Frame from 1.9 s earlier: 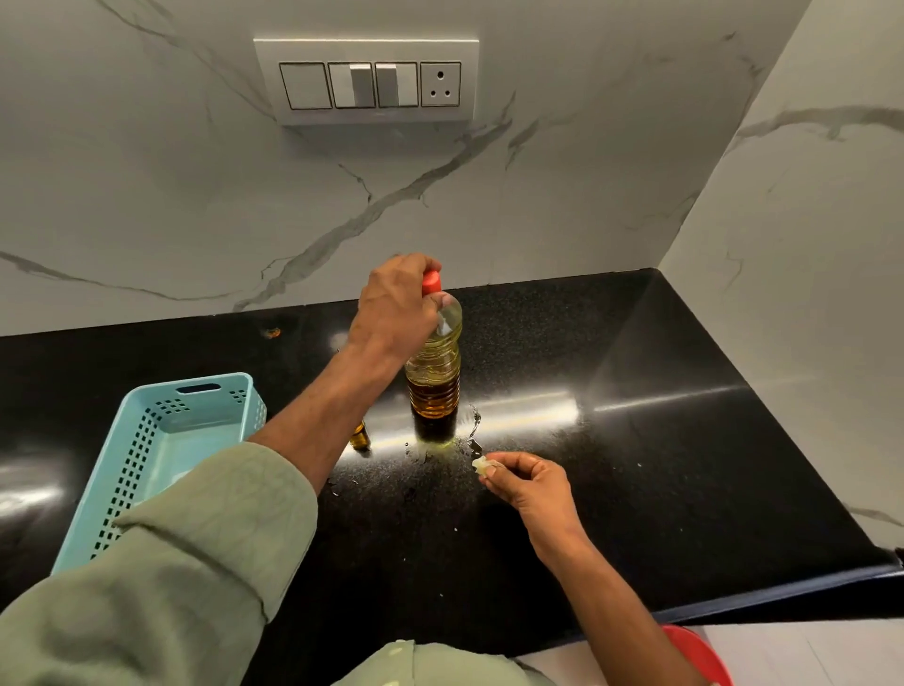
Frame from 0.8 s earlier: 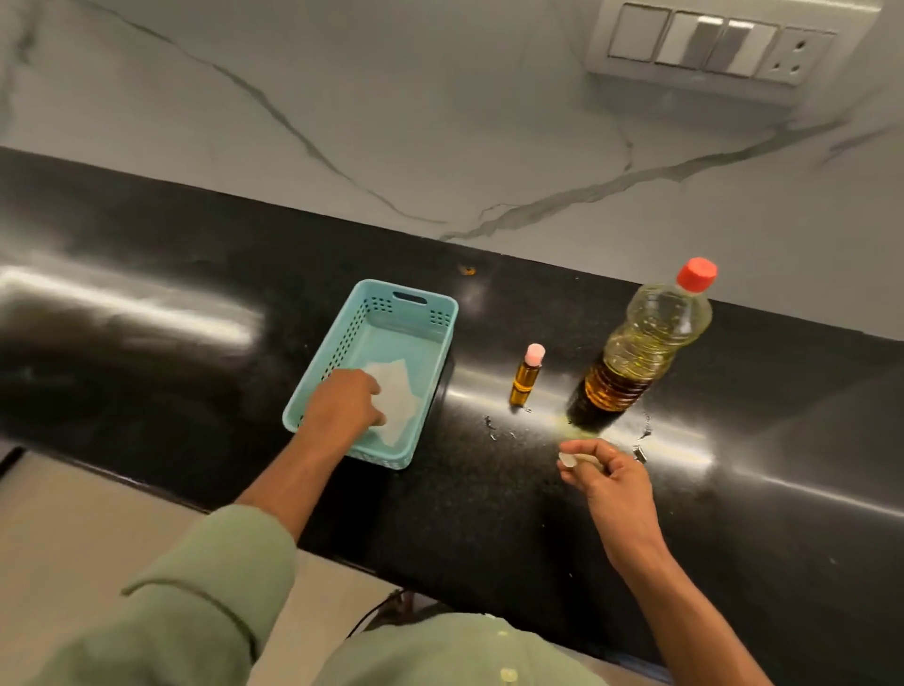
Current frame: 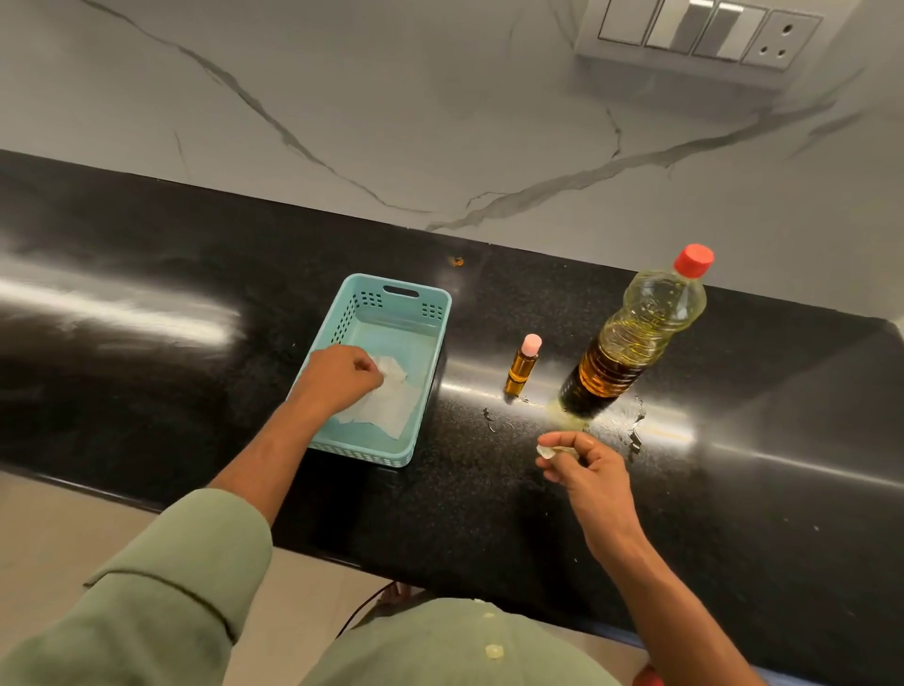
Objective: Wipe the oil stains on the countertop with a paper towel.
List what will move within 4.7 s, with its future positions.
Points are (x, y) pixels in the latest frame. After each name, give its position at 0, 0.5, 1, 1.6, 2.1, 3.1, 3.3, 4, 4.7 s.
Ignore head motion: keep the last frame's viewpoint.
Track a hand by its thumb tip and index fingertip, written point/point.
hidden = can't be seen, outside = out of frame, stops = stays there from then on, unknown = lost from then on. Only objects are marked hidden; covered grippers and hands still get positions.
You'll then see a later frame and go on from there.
small oil bottle with pink cap: (524, 361) (524, 361) (524, 361) (524, 361) (524, 361) (545, 345) (551, 351) (547, 354) (560, 368)
white paper towel sheet: (379, 397) (506, 383) (579, 438) (592, 464) (617, 450) (595, 327) (585, 317) (584, 359) (589, 375)
left hand: (378, 371)/(375, 375) (501, 414)/(502, 417) (561, 475)/(561, 406) (579, 488)/(585, 428) (543, 346)/(523, 310) (558, 330)/(554, 316) (558, 338)/(557, 321) (554, 337)/(558, 317) (565, 367)/(572, 352)
right hand: (553, 454)/(539, 441) (508, 404)/(491, 390) (579, 436)/(548, 414) (581, 465)/(572, 441) (617, 439)/(620, 424) (575, 340)/(562, 317) (571, 329)/(549, 330) (564, 364)/(558, 351) (559, 376)/(558, 364)

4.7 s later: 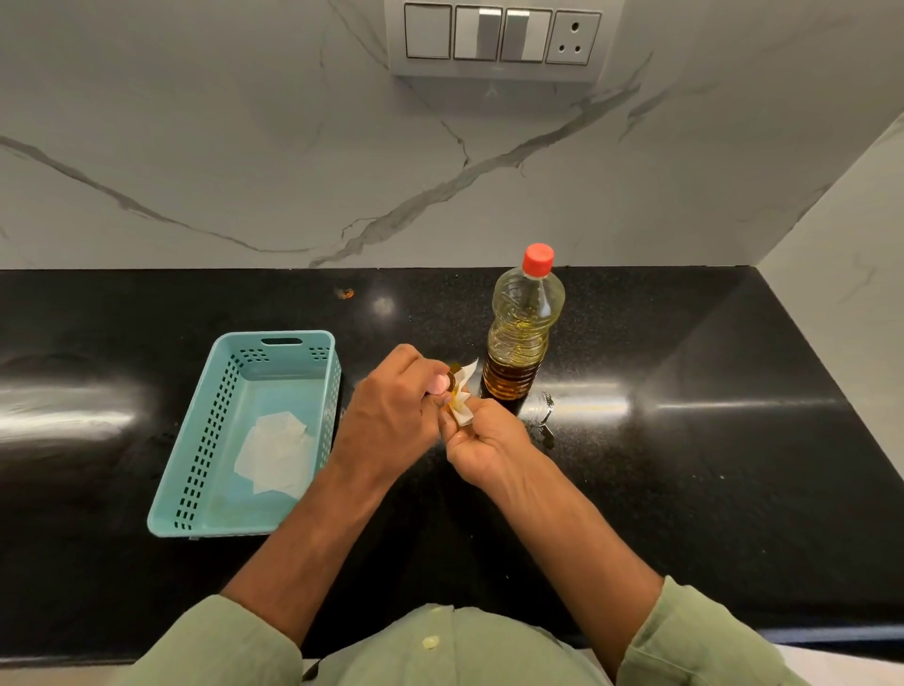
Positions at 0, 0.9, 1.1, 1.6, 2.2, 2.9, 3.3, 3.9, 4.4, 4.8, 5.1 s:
small oil bottle with pink cap: (448, 388) (415, 363) (417, 360) (417, 364) (427, 332) (387, 343) (433, 350) stops
white paper towel sheet: (462, 395) (529, 438) (548, 428) (539, 437) (487, 430) (412, 380) (436, 471) (559, 385) (548, 394) (521, 420) (451, 451)
left hand: (441, 391)/(444, 374) (409, 345)/(406, 341) (414, 342)/(411, 340) (420, 352)/(413, 343) (427, 318)/(423, 306) (382, 323)/(376, 317) (433, 332)/(426, 336) (437, 341)/(430, 329) (438, 455)/(428, 399) (413, 553)/(409, 496) (419, 567)/(418, 509)
right hand: (447, 396)/(443, 385) (532, 457)/(533, 421) (560, 441)/(547, 422) (532, 449)/(533, 426) (494, 434)/(486, 419) (418, 396)/(423, 389) (449, 476)/(441, 466) (578, 397)/(566, 390) (553, 405)/(550, 394) (529, 438)/(521, 432) (466, 460)/(458, 464)

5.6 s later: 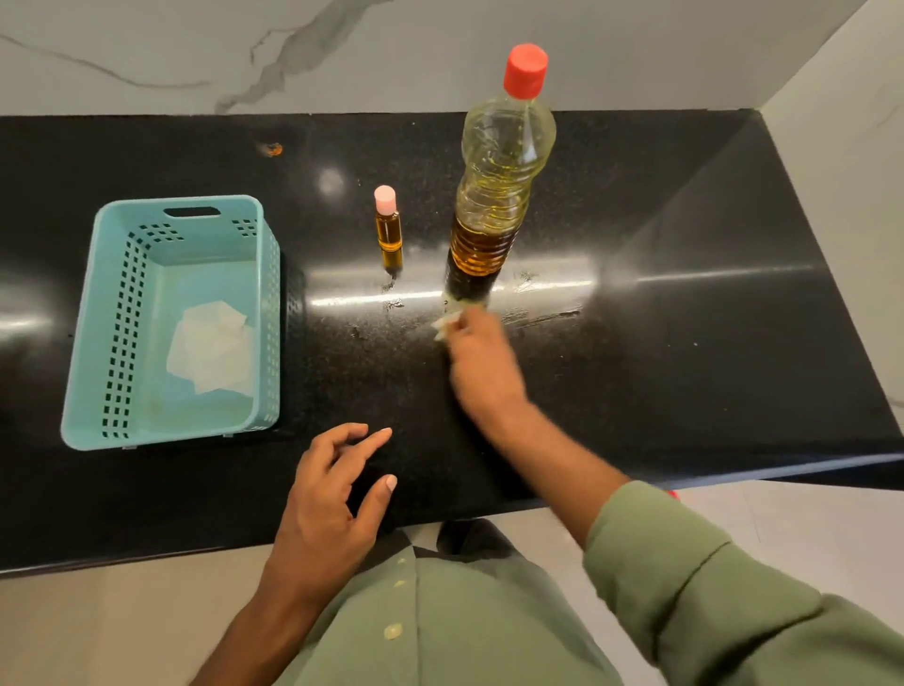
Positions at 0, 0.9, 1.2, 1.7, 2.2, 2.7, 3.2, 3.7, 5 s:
white paper towel sheet: (449, 325) (483, 332) (585, 292) (487, 292) (360, 290) (416, 285) (425, 275) (440, 307) (548, 331)
left hand: (388, 487)/(384, 435) (404, 476)/(401, 421) (422, 477)/(419, 422) (410, 478)/(398, 418) (360, 501)/(346, 445) (358, 508)/(346, 453) (373, 521)/(364, 466) (378, 528)/(370, 480) (456, 514)/(460, 465)
right hand: (454, 340)/(446, 341) (478, 343)/(480, 350) (581, 285)/(585, 305) (501, 308)/(500, 289) (369, 294)/(374, 297) (424, 306)/(422, 292) (439, 296)/(435, 280) (442, 330)/(438, 321) (570, 361)/(559, 328)

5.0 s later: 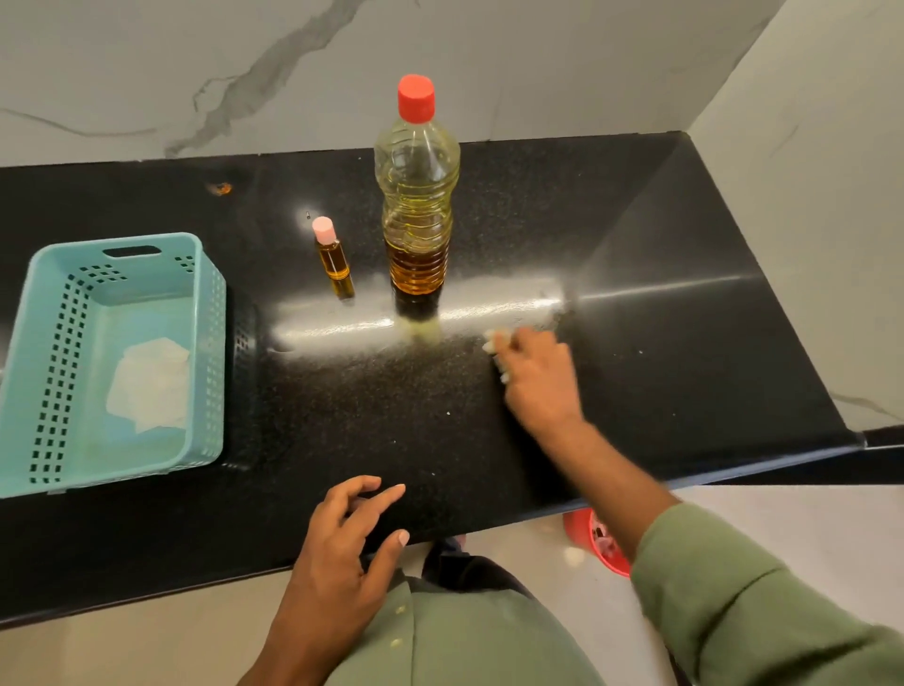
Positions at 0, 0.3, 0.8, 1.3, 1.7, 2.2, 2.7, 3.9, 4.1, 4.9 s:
white paper towel sheet: (496, 348) (504, 339) (346, 422) (521, 286) (324, 425) (400, 318) (442, 344) (497, 355) (538, 319) (522, 318)
left hand: (400, 538)/(403, 487) (417, 531)/(423, 479) (401, 535)/(404, 489) (381, 539)/(379, 483) (366, 532)/(358, 481) (355, 541)/(349, 488) (358, 542)/(356, 493) (370, 539)/(371, 491) (380, 529)/(367, 460) (364, 495)/(329, 422)
right hand: (519, 376)/(506, 344) (520, 353)/(509, 326) (369, 455)/(359, 422) (527, 303)/(527, 286) (355, 449)/(333, 419) (413, 342)/(410, 314) (456, 365)/(449, 336) (508, 386)/(511, 349) (547, 346)/(551, 322) (529, 342)/(531, 310)

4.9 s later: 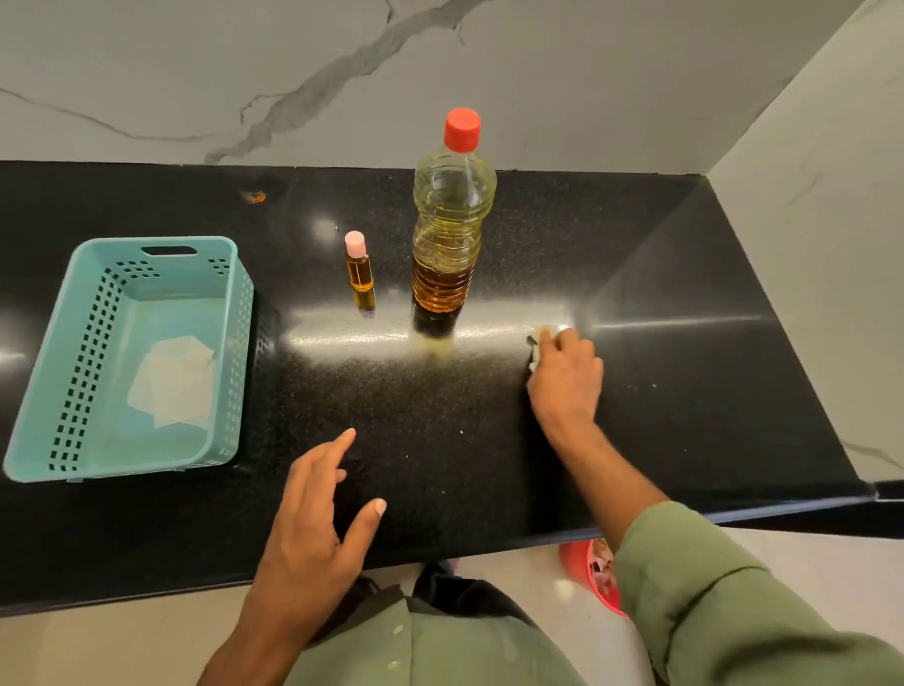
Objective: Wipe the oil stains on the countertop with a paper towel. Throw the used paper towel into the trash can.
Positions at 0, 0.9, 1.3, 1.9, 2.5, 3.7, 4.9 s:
white paper towel sheet: (540, 344) (439, 341) (281, 451) (421, 435) (392, 455) hidden hidden
left hand: (378, 507)/(350, 431) (381, 529)/(358, 455) (375, 540)/(345, 461) (391, 504)/(368, 430) (392, 468)/(392, 438) (706, 596)/(716, 635) (683, 673)/(698, 638)
right hand: (546, 367)/(549, 337) (453, 366)/(447, 349) (301, 491)/(292, 462) (433, 437)/(414, 422) (401, 473)/(395, 436) (679, 589)/(663, 573) (734, 612)/(726, 614)

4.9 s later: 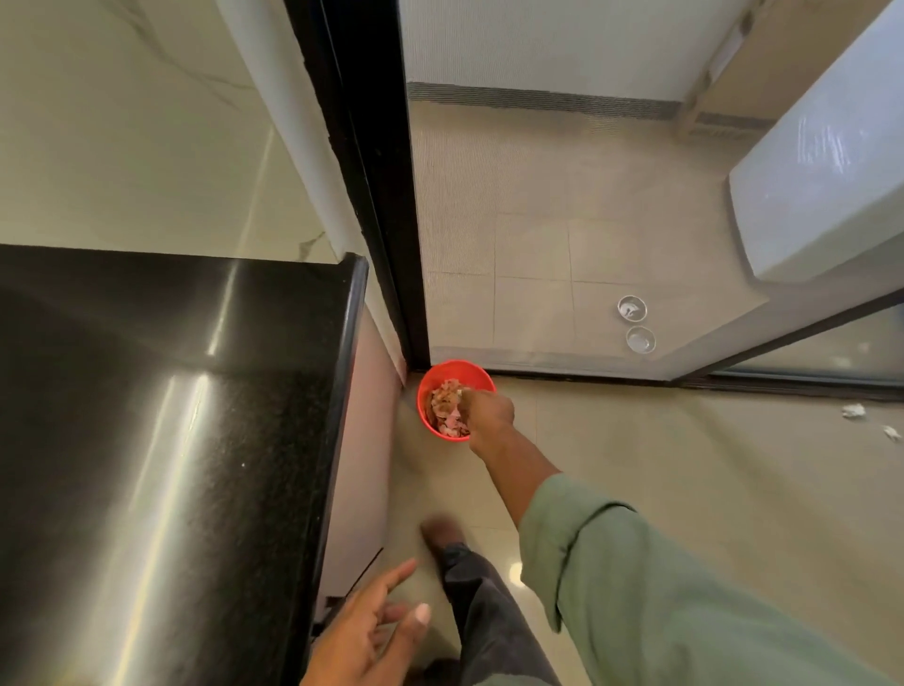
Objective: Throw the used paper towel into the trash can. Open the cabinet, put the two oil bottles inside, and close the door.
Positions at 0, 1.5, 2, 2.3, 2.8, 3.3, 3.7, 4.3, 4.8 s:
left hand: (435, 606)/(416, 557) outside unknown
right hand: (460, 397)/(465, 397) outside outside outside outside outside outside outside outside

